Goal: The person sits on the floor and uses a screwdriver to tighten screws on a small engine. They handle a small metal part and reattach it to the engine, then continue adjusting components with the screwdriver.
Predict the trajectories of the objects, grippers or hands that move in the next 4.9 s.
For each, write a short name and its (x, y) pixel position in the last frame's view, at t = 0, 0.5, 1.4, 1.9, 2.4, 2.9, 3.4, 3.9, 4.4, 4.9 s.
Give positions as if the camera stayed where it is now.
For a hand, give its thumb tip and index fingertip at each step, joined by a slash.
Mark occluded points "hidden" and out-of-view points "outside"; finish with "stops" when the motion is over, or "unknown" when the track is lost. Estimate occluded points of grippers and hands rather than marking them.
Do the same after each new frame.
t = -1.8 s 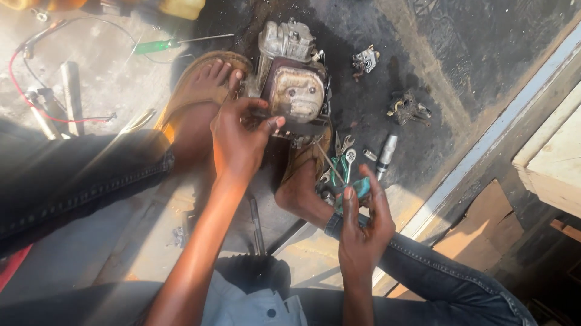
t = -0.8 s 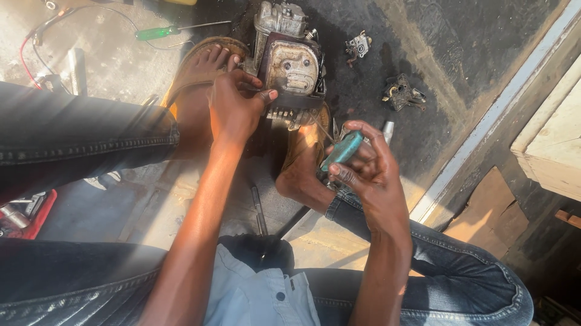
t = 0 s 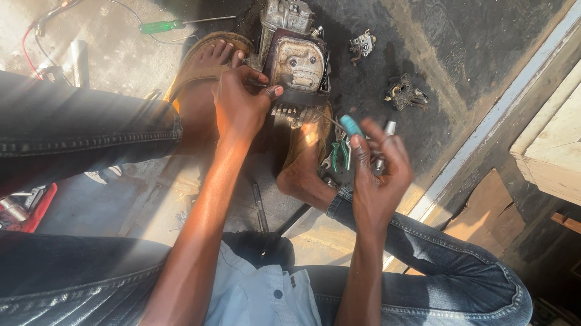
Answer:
teal T-handle screwdriver: (350, 128) (346, 144) (351, 144) (344, 145) (341, 142) (337, 142) (346, 130) (332, 142) (345, 129) (347, 123)
right hand: (347, 140)/(368, 120) (345, 143)/(358, 119) (354, 138)/(368, 120) (344, 142)/(363, 119) (352, 135)/(364, 117) (339, 142)/(351, 122) (346, 136)/(356, 121) (341, 138)/(350, 122) (347, 133)/(357, 118) (350, 134)/(366, 117)

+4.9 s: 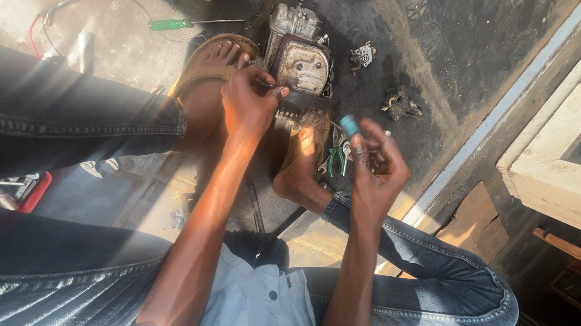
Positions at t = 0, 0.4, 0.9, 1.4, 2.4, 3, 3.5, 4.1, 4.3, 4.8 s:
teal T-handle screwdriver: (349, 127) (347, 133) (340, 147) (344, 136) (360, 142) (366, 147) (375, 152) (370, 153) stops
right hand: (351, 138)/(367, 122) (354, 136)/(364, 121) (349, 142)/(355, 129) (350, 138)/(359, 125) (360, 140)/(367, 123) (374, 140)/(376, 129) (380, 144)/(379, 136) (375, 144)/(374, 134) (371, 143)/(370, 133) (370, 142)/(371, 132)

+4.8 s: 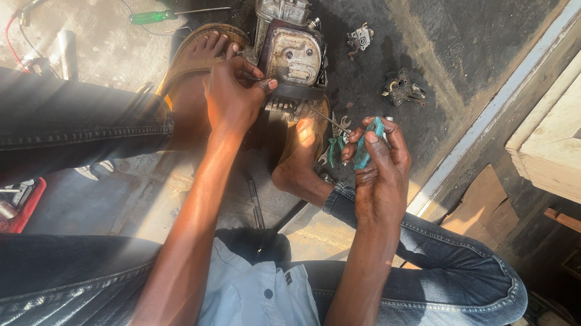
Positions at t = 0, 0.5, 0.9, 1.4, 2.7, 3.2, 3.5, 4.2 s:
teal T-handle screwdriver: (364, 142) (361, 140) (368, 135) (332, 142) (331, 151) (321, 149) (324, 159) (319, 158)
right hand: (367, 133)/(368, 123) (366, 133)/(366, 121) (357, 136)/(360, 124) (325, 144)/(328, 115) (324, 159)/(350, 137) (329, 155)/(332, 139) (331, 152)/(345, 134) (320, 157)/(330, 136)

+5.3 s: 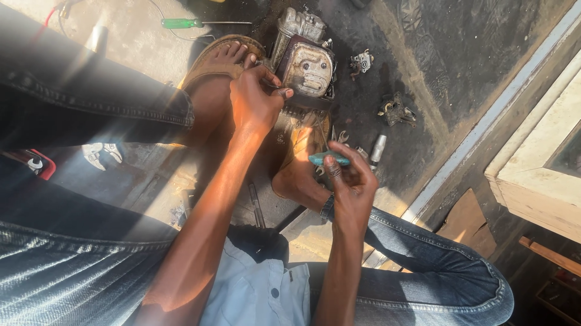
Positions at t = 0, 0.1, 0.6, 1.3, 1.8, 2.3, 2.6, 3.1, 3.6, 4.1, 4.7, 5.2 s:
teal T-handle screwdriver: (327, 158) (328, 154) (328, 143) (333, 141) (327, 153) (326, 155) (340, 149) (333, 156) (328, 157) (326, 156) (339, 152) (347, 150)
right hand: (326, 155)/(335, 140) (328, 155)/(343, 141) (333, 148)/(354, 127) (330, 152)/(348, 132) (330, 158)/(344, 139) (323, 156)/(330, 140) (332, 152)/(346, 134) (310, 170)/(333, 138) (320, 165)/(341, 146) (327, 152)/(333, 138) (331, 146)/(343, 127) (342, 143)/(352, 127)

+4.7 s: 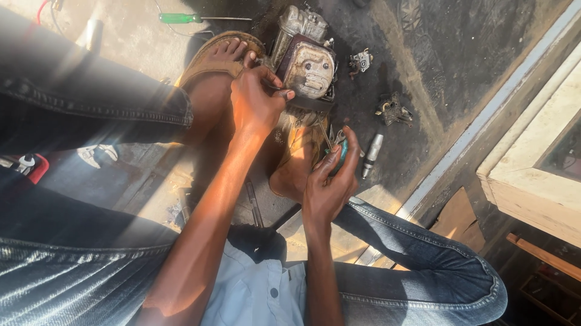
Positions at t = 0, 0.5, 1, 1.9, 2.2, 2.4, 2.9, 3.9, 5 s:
teal T-handle screwdriver: (340, 154) (347, 152) (329, 160) (331, 152) (324, 139) (322, 160) (314, 137) (300, 115) (305, 115)
left hand: (291, 93)/(276, 90) (293, 91)/(276, 91) (293, 93)/(276, 90) (292, 94)/(276, 90) (290, 93)/(274, 90) (288, 93)/(272, 90) (283, 95)/(269, 89) (295, 73)/(281, 62) (286, 66)/(274, 50)
right hand: (332, 148)/(344, 130) (342, 145)/(352, 128) (319, 166)/(334, 149) (322, 134)/(314, 132) (340, 132)/(336, 124) (344, 135)/(348, 124) (296, 167)/(292, 152) (285, 115)/(289, 137) (276, 106)/(275, 128)

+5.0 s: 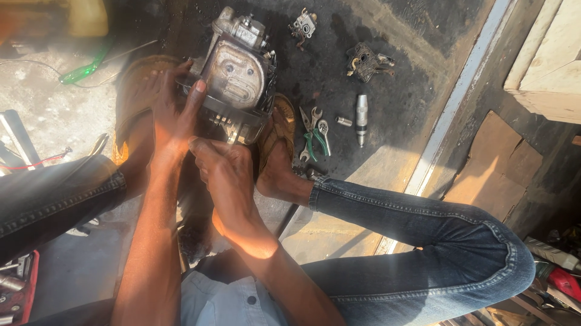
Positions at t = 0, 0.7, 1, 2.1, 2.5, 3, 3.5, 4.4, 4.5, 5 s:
teal T-handle screwdriver: (231, 139) (227, 140) (224, 136) (253, 171) (250, 169) (242, 170) (228, 188) (313, 190) (317, 190) (333, 190)
small metal engine: (236, 74) (235, 77) (237, 81) (242, 81) (243, 79) (238, 81) (233, 78) (221, 74) (221, 75) (267, 60)
left hand: (207, 82)/(193, 67) (207, 85)/(196, 72) (209, 83)/(192, 66) (206, 77)/(216, 77) (206, 75)/(217, 78) (192, 73)/(204, 71) (186, 86)/(190, 64) (169, 88)/(169, 68) (160, 75)/(162, 63) (264, 29)/(247, 16)
right hand: (195, 143)/(200, 168) (241, 131)/(240, 168) (238, 129)/(236, 163) (264, 162)/(259, 151) (255, 169)/(256, 149) (231, 173)/(239, 160) (213, 198)/(216, 188) (360, 205)/(363, 198) (341, 197)/(344, 190) (318, 195)/(325, 187)

